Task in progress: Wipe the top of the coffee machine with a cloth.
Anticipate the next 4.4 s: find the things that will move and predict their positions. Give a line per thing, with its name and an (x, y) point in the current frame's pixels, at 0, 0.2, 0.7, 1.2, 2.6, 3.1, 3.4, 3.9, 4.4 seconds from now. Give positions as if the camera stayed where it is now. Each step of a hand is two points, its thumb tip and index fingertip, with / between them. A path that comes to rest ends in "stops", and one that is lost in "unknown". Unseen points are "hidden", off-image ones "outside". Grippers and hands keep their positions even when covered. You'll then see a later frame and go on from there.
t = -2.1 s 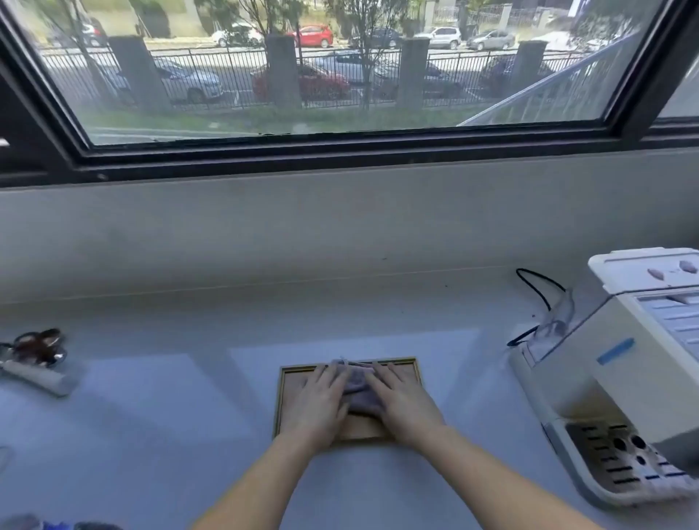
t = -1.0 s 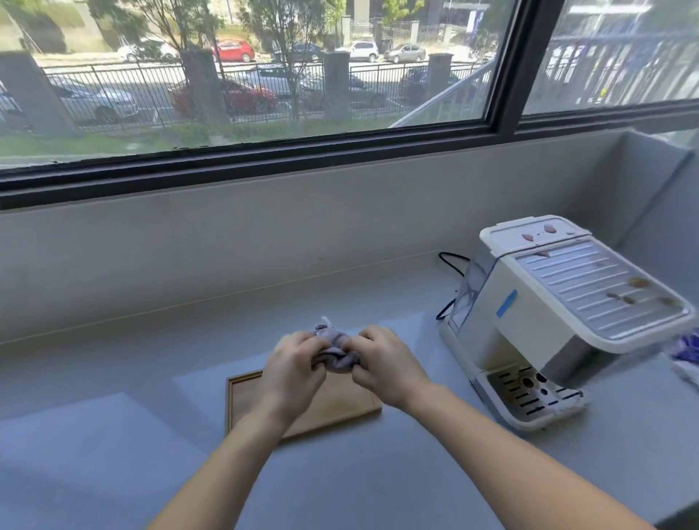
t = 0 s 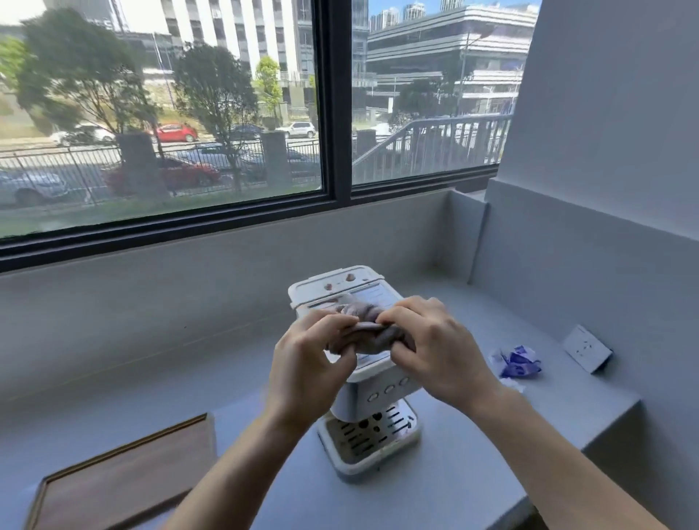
gray-purple cloth: (364, 329) (376, 354) (397, 350) (411, 339) (383, 323) (372, 322) (356, 325) (364, 303) (373, 289)
left hand: (346, 350)/(358, 322) (356, 377)/(370, 351) (358, 328)/(351, 312) (355, 350)/(355, 341) (353, 348)/(355, 356) stops
right hand: (399, 343)/(382, 322) (404, 368)/(387, 348) (409, 366)/(405, 341) (422, 357)/(416, 335) (389, 333)/(380, 313) (377, 327)/(368, 309) (366, 330)/(348, 311) (369, 310)/(359, 290) (376, 292)/(376, 286)

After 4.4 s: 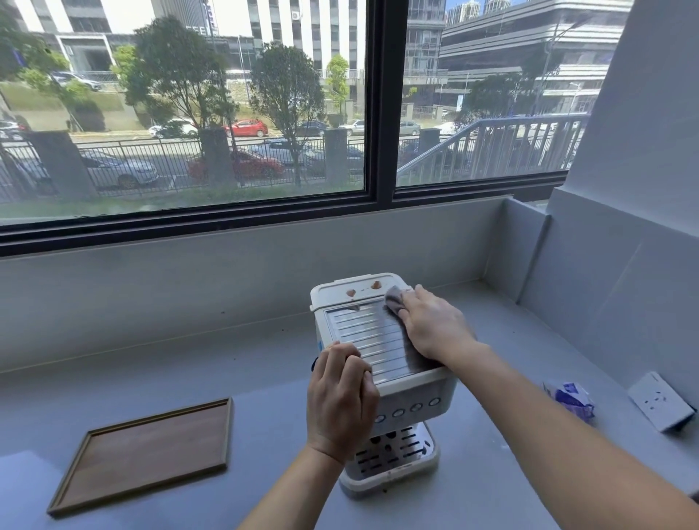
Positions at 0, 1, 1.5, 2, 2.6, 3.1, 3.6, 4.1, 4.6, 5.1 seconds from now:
gray-purple cloth: (398, 301) (382, 351) (370, 326) (363, 319) (352, 308) (380, 305) (364, 318) (389, 308) (381, 282) (359, 294)
left hand: (361, 368)/(362, 375) (404, 361)/(395, 312) (366, 326)/(363, 300) (354, 319)/(360, 308) (334, 311)/(346, 311) (395, 311)/(406, 298) (370, 338)/(334, 292) (383, 334)/(348, 296) stops
right hand: (400, 305)/(403, 297) (391, 341)/(373, 338) (394, 338)/(392, 324) (396, 346)/(397, 329) (394, 337)/(392, 316) (416, 336)/(410, 330) (380, 331)/(368, 309) (404, 321)/(409, 313) (391, 285)/(390, 279) (374, 296)/(362, 284)

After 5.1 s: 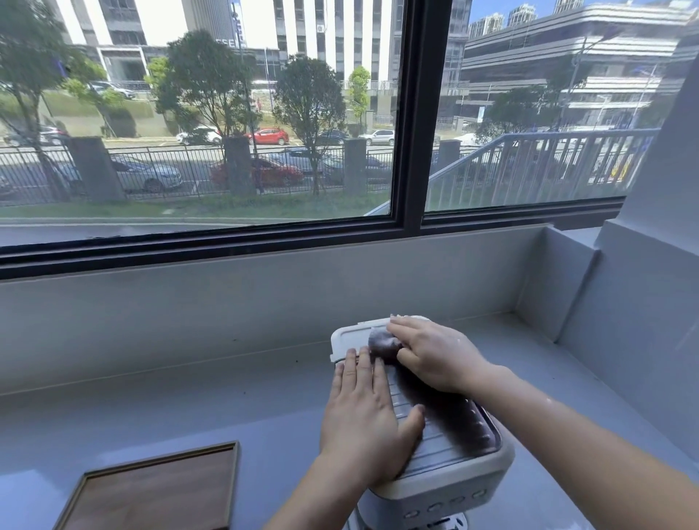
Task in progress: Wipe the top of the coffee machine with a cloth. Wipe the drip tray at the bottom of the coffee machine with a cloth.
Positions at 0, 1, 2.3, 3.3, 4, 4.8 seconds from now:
gray-purple cloth: (386, 342) (436, 337) (496, 446) (426, 480) (341, 525) outside
left hand: (419, 405)/(375, 346) (418, 397)/(380, 352) (408, 394)/(383, 373) (427, 492)/(415, 453) outside/(340, 502) outside
right hand: (403, 347)/(388, 329) (434, 340)/(430, 333) (499, 400)/(485, 406) (450, 419)/(439, 404) (439, 428)/(436, 428) outside

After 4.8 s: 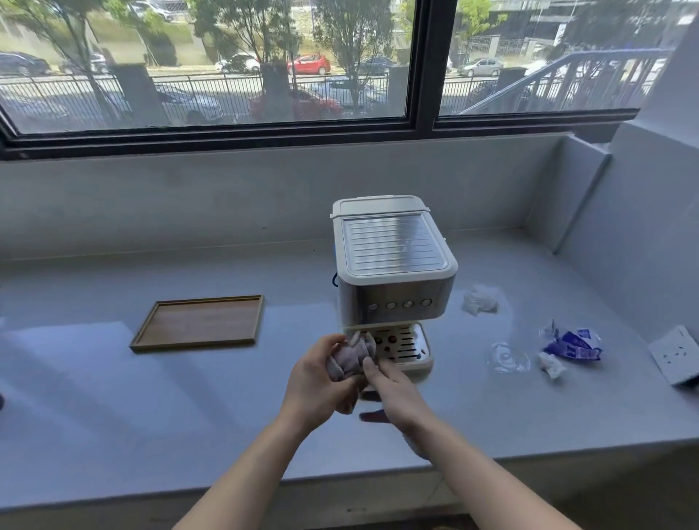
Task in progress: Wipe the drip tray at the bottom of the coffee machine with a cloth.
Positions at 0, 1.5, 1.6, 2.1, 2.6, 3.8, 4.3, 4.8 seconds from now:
gray-purple cloth: (349, 357) (426, 353) (418, 350) (394, 350) (395, 349) (376, 339) (372, 335) (354, 338)
left hand: (361, 378)/(350, 342) (351, 371)/(335, 346) stops
right hand: (360, 359)/(352, 356) (426, 353)/(424, 348) (419, 351)/(419, 343) (398, 355)/(401, 349) (399, 355)/(402, 338) (383, 347)/(382, 334) (381, 344)/(377, 326) (367, 344)/(360, 334)

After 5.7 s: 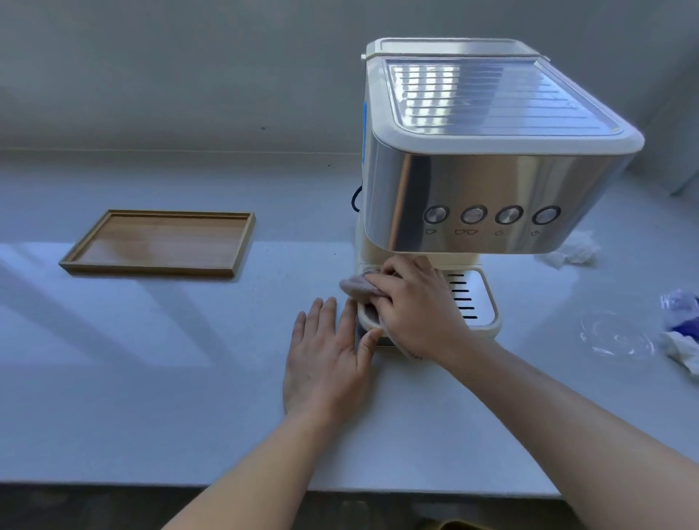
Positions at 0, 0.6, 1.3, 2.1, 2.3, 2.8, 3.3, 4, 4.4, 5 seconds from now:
gray-purple cloth: (363, 288) (399, 310) (371, 294) (392, 357) (433, 356) (422, 375) (529, 353) (540, 364) (544, 365) (490, 398)
left hand: (372, 328)/(349, 292) (356, 331)/(334, 286) (374, 290)/(380, 288) (413, 383)/(412, 379) (457, 388)/(454, 384) (342, 346)/(332, 307) (352, 358)/(354, 310) (355, 363)/(353, 311) stops
right hand: (378, 296)/(369, 286) (466, 311)/(464, 289) (467, 312)/(464, 286) (470, 308)/(469, 279) (478, 305)/(478, 275) (387, 401)/(398, 370) (510, 373)/(496, 355) (497, 389)/(506, 343) (505, 386)/(521, 341) (453, 443)/(450, 388)

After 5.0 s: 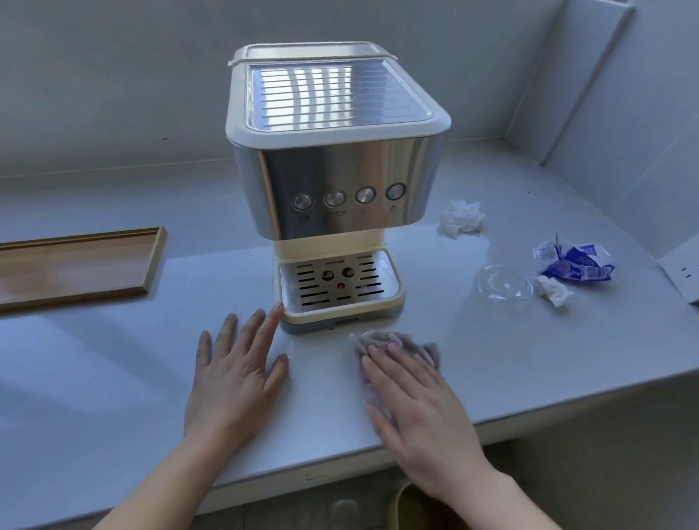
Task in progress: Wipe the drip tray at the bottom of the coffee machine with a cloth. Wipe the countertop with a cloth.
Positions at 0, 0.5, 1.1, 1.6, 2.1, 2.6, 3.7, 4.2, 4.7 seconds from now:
gray-purple cloth: (395, 357) (374, 343) (228, 344) (208, 285) (164, 372) (13, 381) outside outside outside
left hand: (279, 353)/(271, 304) (281, 351)/(270, 302) (203, 357)/(227, 329) (177, 361)/(187, 327) (218, 419)/(224, 347) (110, 396)/(109, 374) (43, 391)/(42, 359) (35, 388)/(36, 340) (144, 390)/(129, 319)
right hand: (369, 404)/(365, 357) (344, 379)/(353, 331) (223, 381)/(216, 348) (210, 304)/(216, 268) (233, 404)/(241, 346) (146, 379)/(120, 351) (72, 386)/(89, 350) (85, 381)/(117, 327) (215, 379)/(235, 307)

